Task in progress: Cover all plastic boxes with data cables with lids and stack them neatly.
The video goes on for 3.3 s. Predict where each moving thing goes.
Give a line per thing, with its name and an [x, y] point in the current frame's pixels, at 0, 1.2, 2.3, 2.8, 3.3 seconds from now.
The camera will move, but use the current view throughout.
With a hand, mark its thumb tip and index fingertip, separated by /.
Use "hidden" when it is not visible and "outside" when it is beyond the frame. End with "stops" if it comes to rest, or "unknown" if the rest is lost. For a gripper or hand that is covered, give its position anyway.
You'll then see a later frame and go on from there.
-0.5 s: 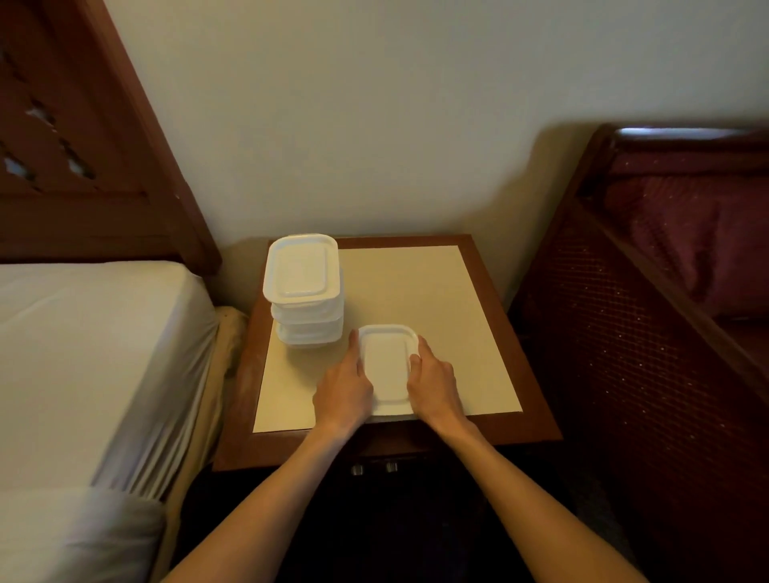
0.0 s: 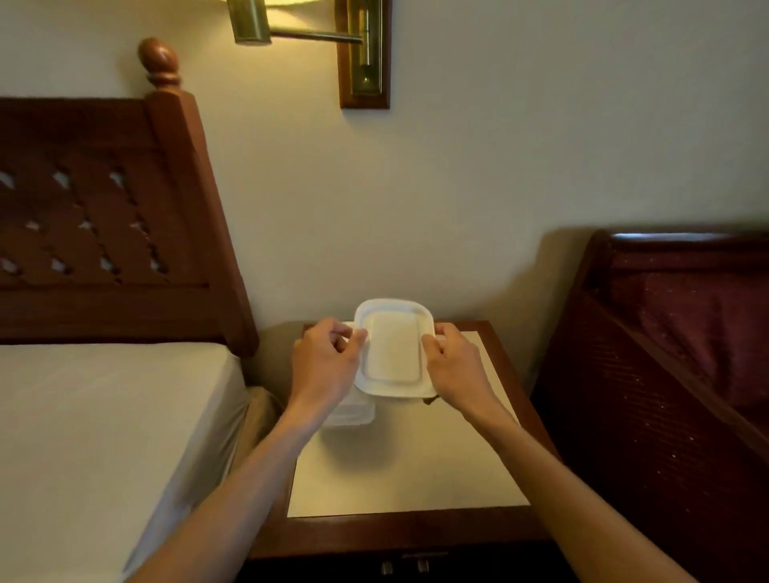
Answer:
plastic box with white lid: [394, 349] [341, 334] [339, 322] [339, 290] [338, 286]
stack of three lidded plastic boxes: [353, 408] [342, 391] [343, 366] [342, 330] [343, 327]
left hand: [362, 326]/[357, 338] [320, 367]/[333, 371] [326, 385]/[324, 371] [329, 340]/[323, 337] [294, 310]/[305, 315]
right hand: [428, 333]/[424, 332] [353, 441]/[357, 439] [383, 371]/[380, 360] [378, 342]/[372, 323] [394, 293]/[394, 308]

